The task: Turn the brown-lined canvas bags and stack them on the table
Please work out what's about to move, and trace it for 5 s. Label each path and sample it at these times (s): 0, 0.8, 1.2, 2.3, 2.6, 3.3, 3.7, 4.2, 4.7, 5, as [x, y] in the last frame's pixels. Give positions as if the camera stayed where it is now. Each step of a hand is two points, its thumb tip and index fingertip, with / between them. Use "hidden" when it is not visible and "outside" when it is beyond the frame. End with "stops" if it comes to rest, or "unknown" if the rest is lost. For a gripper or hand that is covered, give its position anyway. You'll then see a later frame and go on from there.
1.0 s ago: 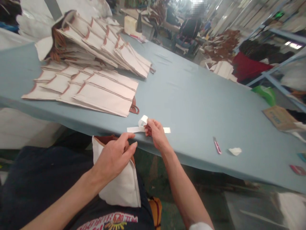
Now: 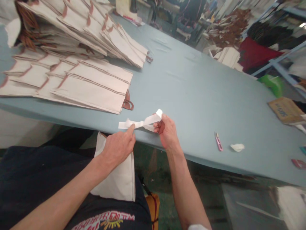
brown-lined cream canvas bag: [117, 176] [117, 176] [117, 176] outside outside outside stops
white fabric strip: [147, 121] [198, 122] [204, 127] [49, 195] [46, 192] [41, 210] outside outside outside outside
left hand: [131, 135]/[131, 127] [129, 138]/[131, 125] [130, 137]/[132, 123] [41, 189]/[75, 173] [41, 193]/[60, 195] [42, 218]/outside [45, 227]/outside unknown
right hand: [160, 112]/[156, 117] [220, 112]/[214, 114] [213, 115]/[216, 128] [62, 163]/[74, 182] [102, 168]/[111, 179] [22, 206]/[33, 213] outside/[15, 227] [28, 193]/[72, 190] [31, 204]/[74, 196] [16, 202]/[61, 204]

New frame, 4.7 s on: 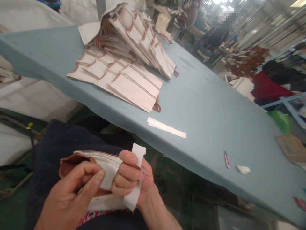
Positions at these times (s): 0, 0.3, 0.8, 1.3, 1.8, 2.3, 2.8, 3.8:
brown-lined cream canvas bag: [103, 180] [103, 180] [103, 180] [103, 180] [103, 180] [103, 180] [103, 180] [72, 188]
white fabric strip: [135, 185] [127, 184] [113, 177] [113, 184] [112, 182] [113, 190] [107, 206] [90, 172]
left hand: [104, 173]/[99, 176] [110, 171]/[102, 178] [104, 160]/[103, 174] [101, 161]/[100, 171] [100, 159]/[100, 170] [78, 160]/[71, 183] [70, 202]/[63, 220] [76, 156]/[81, 171]
right hand: [132, 152]/[128, 163] [119, 149]/[124, 164] [106, 160]/[110, 172] [105, 160]/[112, 172] [101, 162]/[108, 172] [95, 169]/[112, 174] [98, 181]/[107, 191] [88, 174]/[97, 186]

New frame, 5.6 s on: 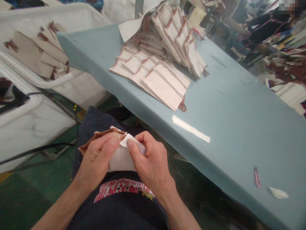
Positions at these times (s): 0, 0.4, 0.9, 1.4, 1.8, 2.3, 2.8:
brown-lined cream canvas bag: [120, 157] [123, 159] [127, 164] [126, 168] [126, 164] [120, 185] [116, 188]
white fabric strip: [135, 146] [134, 156] [138, 166] [134, 170] [134, 168] [128, 189] [115, 188]
left hand: [124, 135]/[130, 144] [125, 142]/[127, 151] [126, 147]/[129, 158] [128, 147]/[132, 157] [129, 138]/[129, 148] [125, 149]/[131, 158] [116, 147]/[122, 154]
right hand: [131, 140]/[133, 149] [132, 140]/[137, 147] [121, 143]/[134, 150] [132, 141]/[132, 150] [126, 136]/[132, 137] [111, 174]/[121, 146] [100, 160]/[139, 157]

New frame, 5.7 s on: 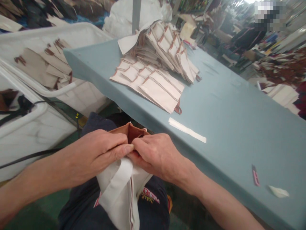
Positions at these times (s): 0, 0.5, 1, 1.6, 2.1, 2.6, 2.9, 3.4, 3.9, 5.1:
brown-lined cream canvas bag: [123, 182] [122, 181] [122, 182] [124, 181] [125, 182] [123, 183] [122, 183] [120, 182] [124, 182] [124, 193]
white fabric strip: [119, 181] [117, 182] [118, 183] [121, 181] [121, 180] [120, 181] [121, 182] [120, 181] [124, 181] [123, 195]
left hand: [131, 145]/[118, 163] [131, 148]/[111, 158] [128, 154]/[115, 166] [129, 147]/[116, 162] [129, 146]/[113, 160] [123, 151]/[110, 164] [122, 149]/[110, 162] [120, 150]/[107, 163] [131, 149]/[110, 163] [127, 166]/[106, 173]
right hand: [126, 149]/[136, 155] [123, 154]/[136, 157] [125, 158]/[135, 160] [129, 154]/[134, 158] [130, 153]/[135, 158] [130, 155]/[132, 158] [130, 155]/[132, 159] [128, 157]/[131, 160] [130, 156]/[133, 161] [125, 169]/[135, 166]

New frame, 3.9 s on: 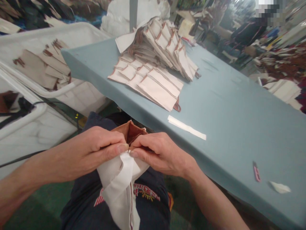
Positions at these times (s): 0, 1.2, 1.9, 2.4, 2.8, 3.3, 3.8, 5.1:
brown-lined cream canvas bag: [122, 179] [121, 189] [120, 185] [121, 188] [122, 190] [122, 189] [111, 173] [121, 177]
white fabric strip: [121, 178] [120, 192] [112, 181] [114, 184] [115, 189] [115, 193] [91, 159] hidden
left hand: [129, 146]/[108, 161] [125, 163]/[104, 170] [127, 153]/[109, 167] [127, 159]/[103, 169] [127, 167]/[105, 177] [121, 163]/[101, 183] unknown
right hand: [128, 153]/[132, 158] [122, 165]/[133, 163] [132, 155]/[140, 157] [129, 159]/[139, 159] [128, 163]/[139, 163] [129, 166]/[139, 160] [138, 145]/[145, 148] [126, 150]/[143, 146]

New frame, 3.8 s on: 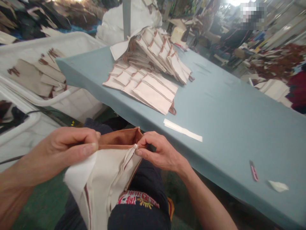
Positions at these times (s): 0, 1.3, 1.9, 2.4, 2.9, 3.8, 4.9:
brown-lined cream canvas bag: [105, 182] [114, 186] [117, 187] [120, 187] [111, 188] [118, 186] [118, 186]
right hand: [133, 152]/[140, 154] [118, 158]/[137, 152] [121, 157]/[134, 157] [121, 157]/[133, 158] [122, 160]/[129, 150] [125, 156]/[138, 156] [123, 160]/[140, 156]

